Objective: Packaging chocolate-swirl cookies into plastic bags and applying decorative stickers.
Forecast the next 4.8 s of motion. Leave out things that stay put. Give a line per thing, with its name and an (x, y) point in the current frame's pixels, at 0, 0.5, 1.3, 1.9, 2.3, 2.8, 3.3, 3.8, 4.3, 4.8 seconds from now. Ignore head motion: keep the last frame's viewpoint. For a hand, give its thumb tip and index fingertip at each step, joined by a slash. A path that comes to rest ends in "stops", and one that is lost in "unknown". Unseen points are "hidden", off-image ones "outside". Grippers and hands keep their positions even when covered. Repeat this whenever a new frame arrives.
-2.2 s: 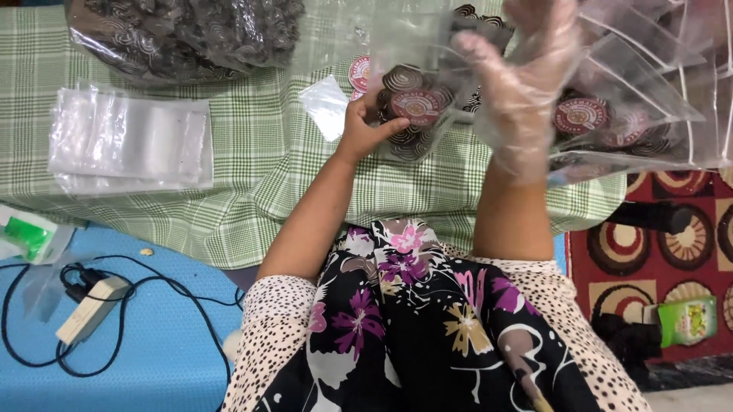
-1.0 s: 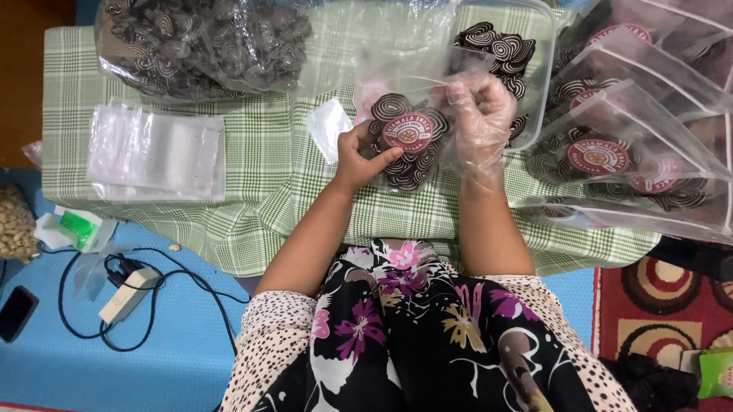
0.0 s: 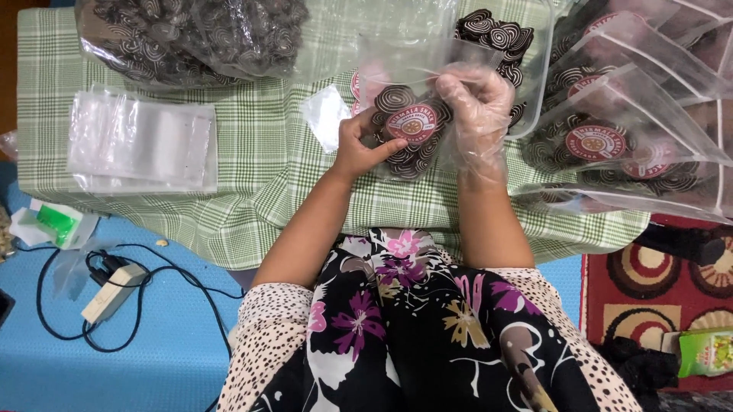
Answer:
clear zip bag of swirl cookies with red sticker: (413, 109) (414, 111) (408, 118) (405, 122) (403, 124) (400, 125) (395, 125) stops
left hand: (403, 145)/(397, 112) (405, 147)/(400, 113) (393, 125)/(389, 92) (399, 104)/(399, 92) (400, 110)/(401, 100) (402, 109)/(398, 100) (384, 109)/(383, 102) (380, 108)/(378, 101) (377, 104)/(372, 98) (370, 102)/(367, 96)
right hand: (440, 85)/(447, 79) (439, 87)/(445, 77) (429, 95)/(438, 85) (418, 103)/(427, 95) (410, 111)/(416, 105) (400, 108)/(413, 100) (406, 109)/(415, 101) (402, 109)/(411, 100) (393, 109)/(406, 98) (393, 108)/(406, 97)

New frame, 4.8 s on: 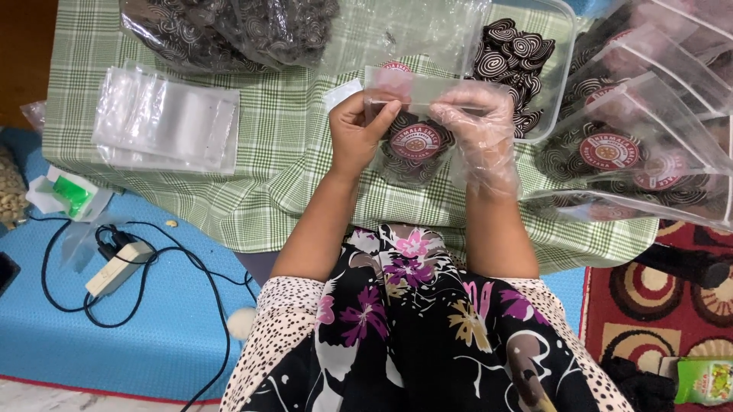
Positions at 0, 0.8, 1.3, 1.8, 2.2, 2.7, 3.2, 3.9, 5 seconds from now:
left hand: (398, 104)/(396, 98) (382, 101)/(381, 100) (380, 100)/(377, 105) (397, 104)/(393, 97) (410, 112)/(402, 100) (424, 120)/(421, 111) (410, 115)/(404, 110) (384, 110)/(378, 107) (407, 166)/(405, 119)
right hand: (421, 112)/(435, 102) (422, 108)/(436, 99) (423, 111)/(437, 101) (422, 113)/(435, 102) (422, 113)/(437, 102) (416, 121)/(429, 110) (431, 117)/(443, 110) (464, 113)/(470, 104) (466, 107)/(472, 104)

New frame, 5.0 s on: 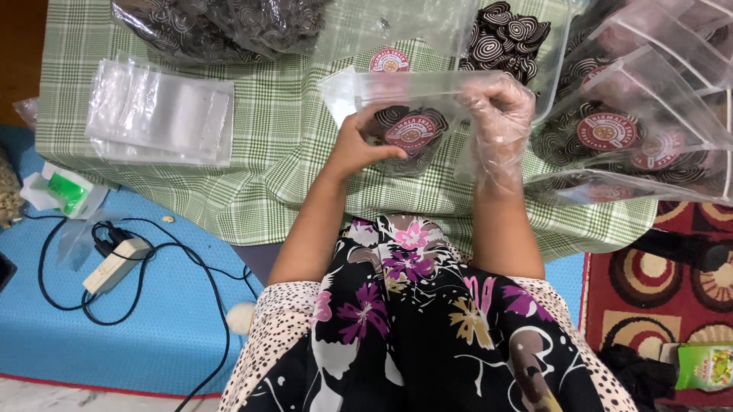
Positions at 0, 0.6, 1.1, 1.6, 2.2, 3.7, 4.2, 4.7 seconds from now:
clear zip bag of swirl cookies with red sticker: (412, 119) (361, 66) (349, 46) (344, 53) (306, 42) (201, 87) (197, 85) (191, 86)
left hand: (402, 159)/(399, 109) (375, 120)/(364, 89) (376, 114)/(356, 75) (380, 122)/(353, 78) (341, 96)/(321, 62) (227, 111)/(189, 105) (223, 110)/(183, 101) (212, 108)/(162, 97)
right hand: (462, 97)/(468, 93) (445, 108)/(463, 58) (394, 115)/(390, 102) (406, 125)/(401, 107) (462, 67)/(461, 76) (443, 83)/(455, 105) (445, 81)/(459, 110) (447, 78)/(460, 108)

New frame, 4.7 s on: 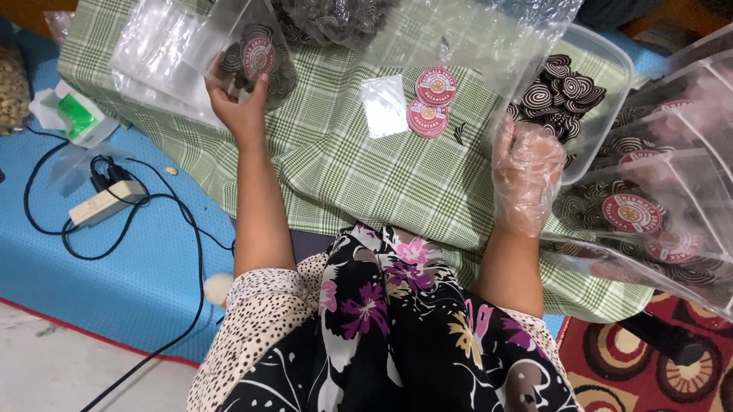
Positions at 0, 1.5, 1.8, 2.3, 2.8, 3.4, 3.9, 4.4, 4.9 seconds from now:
clear zip bag of swirl cookies with red sticker: (254, 53) (282, 52) stops
empty clear zip bag: hidden (184, 60) (185, 61) (189, 71) (282, 105) (427, 158) (461, 120) (462, 131) (494, 67)
left hand: (265, 79)/(223, 55) (209, 103)/(165, 107) (190, 108)/(168, 107) (139, 108)/(134, 100) unknown
right hand: (508, 119)/(510, 149) (517, 122)/(508, 153) (521, 123)/(515, 154) (519, 119)/(516, 147) (518, 117)/(517, 145) (521, 113)/(516, 152) (540, 117)/(533, 118) (504, 162)/(510, 143) (535, 123)/(544, 102)

